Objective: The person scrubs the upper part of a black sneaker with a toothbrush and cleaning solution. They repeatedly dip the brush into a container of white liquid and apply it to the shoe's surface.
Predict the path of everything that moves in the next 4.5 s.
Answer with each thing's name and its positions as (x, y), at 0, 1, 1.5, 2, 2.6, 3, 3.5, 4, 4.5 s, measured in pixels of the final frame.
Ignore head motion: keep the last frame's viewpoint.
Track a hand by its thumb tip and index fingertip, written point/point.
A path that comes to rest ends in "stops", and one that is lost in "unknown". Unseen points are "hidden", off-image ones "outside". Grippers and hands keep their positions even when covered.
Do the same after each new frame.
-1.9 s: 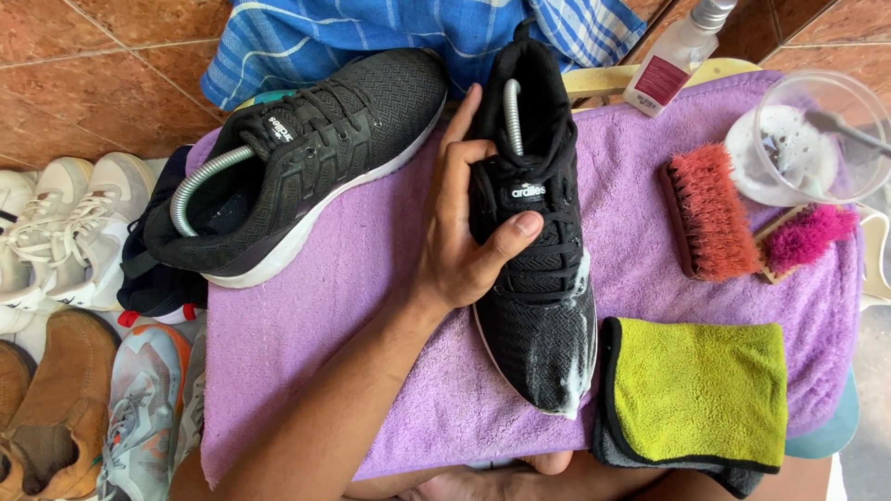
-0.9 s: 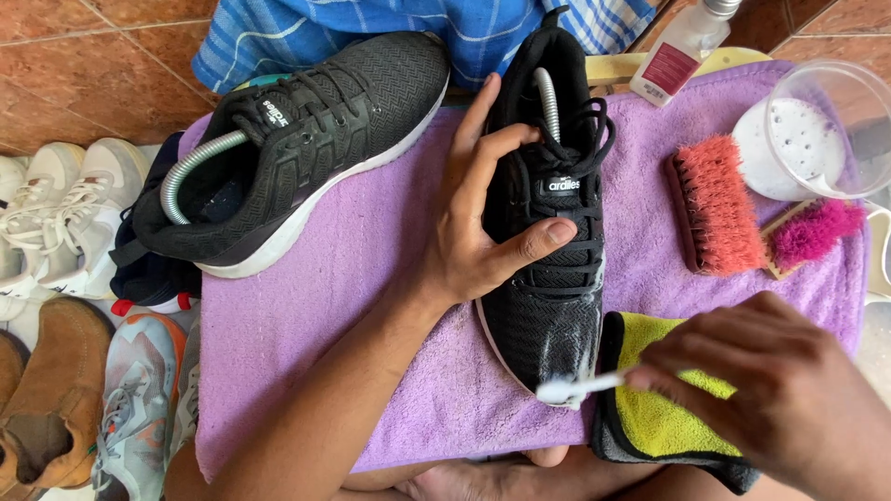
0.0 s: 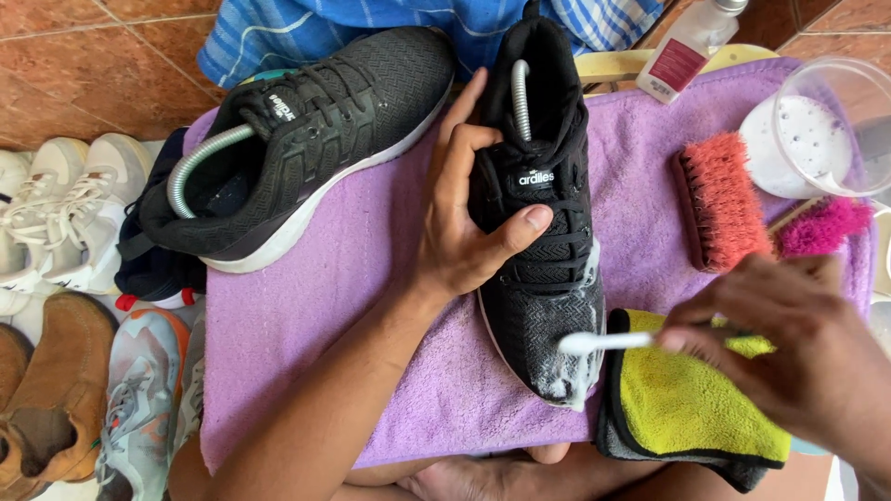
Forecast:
white and blue toothbrush: (654, 338) (646, 268) (668, 234) (647, 294) (653, 350) (691, 342) (691, 303) (650, 291) (630, 381)
left hand: (542, 213)/(509, 150) (522, 216)/(497, 113) (521, 212)/(481, 83) (530, 215)/(508, 121) (552, 221)/(516, 158) (534, 215)/(502, 158) (512, 213)/(493, 112) (508, 212)/(479, 87) (517, 212)/(499, 141)
right hand: (660, 346)/(662, 341) (623, 279)/(645, 265) (650, 237)/(681, 225) (632, 303)/(654, 288) (647, 359)/(669, 340) (684, 344)/(701, 330) (682, 305)/(683, 302) (633, 300)/(649, 283) (622, 395)/(631, 378)

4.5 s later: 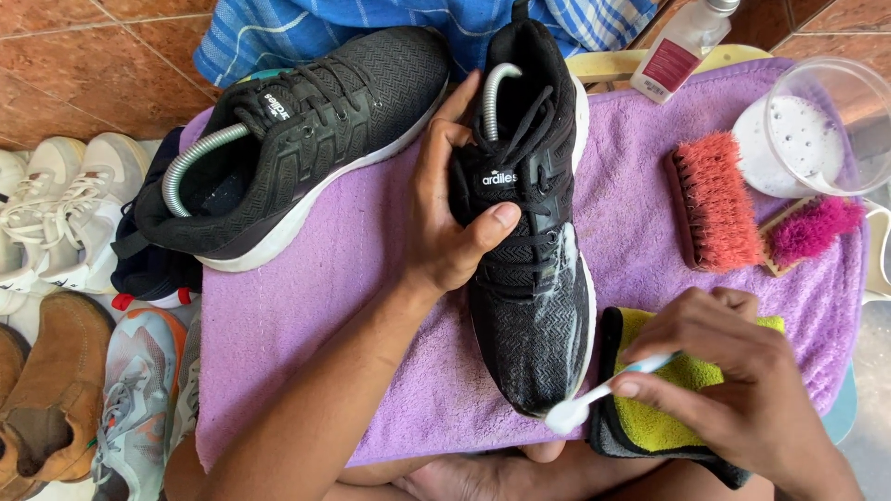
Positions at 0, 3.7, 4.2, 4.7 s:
black sneaker with white sole: (528, 223) (548, 223) stops
white and blue toothbrush: (624, 379) hidden hidden (821, 266)
left hand: (511, 210)/(494, 140) (561, 231)/(533, 149) (540, 227)/(538, 149) (551, 224)/(539, 151)

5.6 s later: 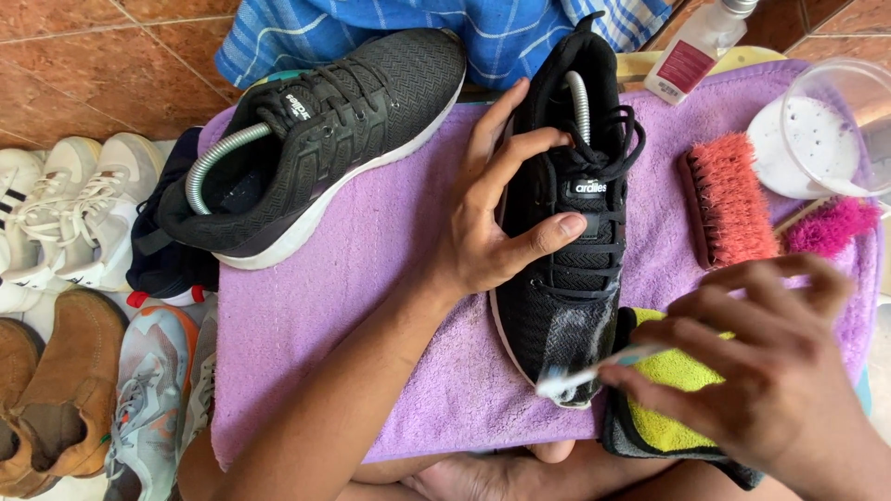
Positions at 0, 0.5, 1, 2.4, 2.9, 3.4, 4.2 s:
white and blue toothbrush: (618, 362) (644, 375) (634, 376) (626, 336) (707, 314) (632, 316) (646, 313)
right hand: (598, 373)/(640, 348) (633, 388)/(667, 361) (625, 388)/(658, 361) (611, 341)/(657, 323) (694, 309)/(738, 310) (614, 312)/(657, 311) (627, 311)/(678, 309)

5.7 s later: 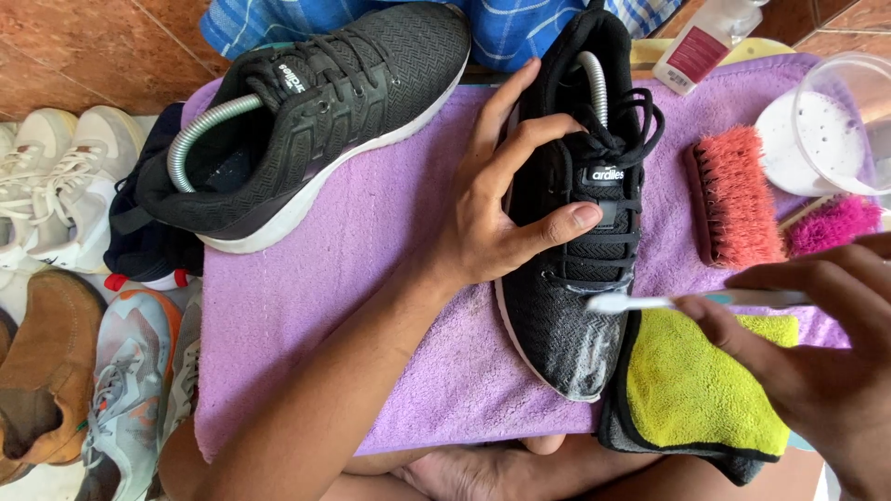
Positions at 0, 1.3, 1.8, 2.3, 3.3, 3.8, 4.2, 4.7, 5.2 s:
black sneaker with white sole: (576, 209) (575, 211) (554, 201) (558, 212) (571, 233) stops
white and blue toothbrush: (703, 299) (667, 334) (695, 340) (708, 331) (646, 377) (668, 347) (635, 379) (693, 329) (645, 367)
left hand: (590, 213)/(580, 127) (590, 216)/(566, 133) (565, 201)/(510, 160) (554, 216)/(506, 179) (595, 239)/(549, 166) stops
right hand: (679, 301)/(736, 294) (662, 334)/(678, 328) (687, 343)/(703, 330) (699, 336)/(720, 320) (624, 396)/(659, 362) (644, 359)/(683, 341) (618, 415)/(645, 371) (668, 343)/(714, 323) (615, 401)/(642, 373)

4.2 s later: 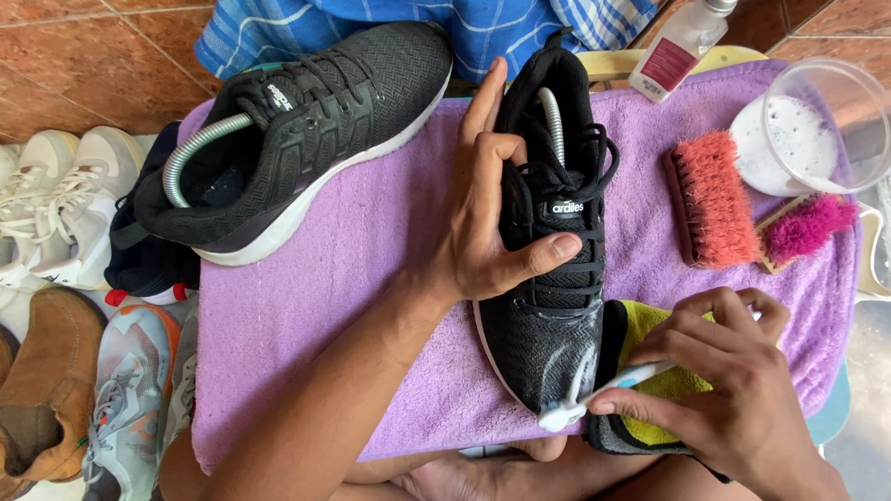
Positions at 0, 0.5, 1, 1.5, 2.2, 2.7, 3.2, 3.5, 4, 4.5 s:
white and blue toothbrush: (621, 380) (676, 329) (630, 368) (647, 336) (642, 360) (648, 336) (667, 323) (670, 318) (613, 387) (671, 319)
right hand: (605, 416)/(630, 372) (653, 343)/(697, 323) (601, 402)/(628, 373) (625, 359)/(651, 331) (627, 390)/(643, 362) (631, 357)/(661, 330) (648, 340)/(673, 322) (654, 331)/(681, 316) (598, 415)/(614, 384) (649, 329)/(693, 313)

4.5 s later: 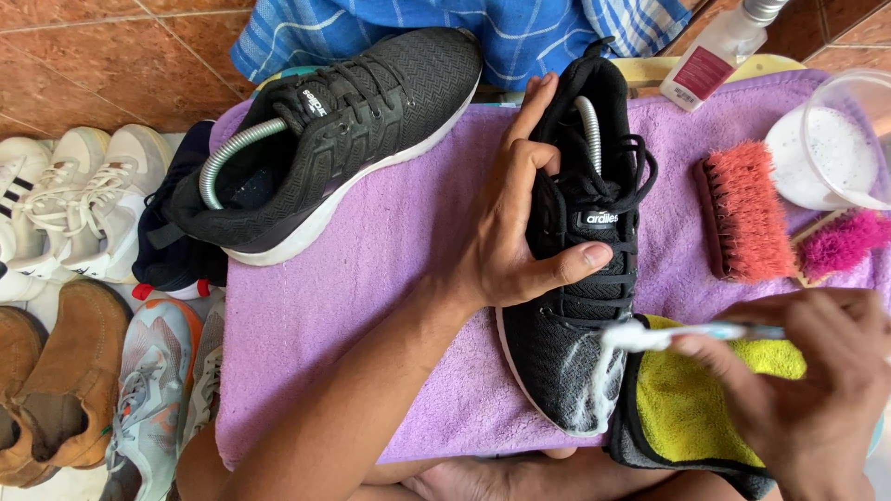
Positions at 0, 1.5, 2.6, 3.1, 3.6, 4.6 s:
white and blue toothbrush: (699, 333) (672, 353) (670, 385) (676, 350) (819, 269) (863, 173)
right hand: (675, 342)/(722, 328) (636, 369)/(678, 346) (652, 417)/(669, 389) (655, 365)/(674, 350) (848, 295)/(839, 269) outside

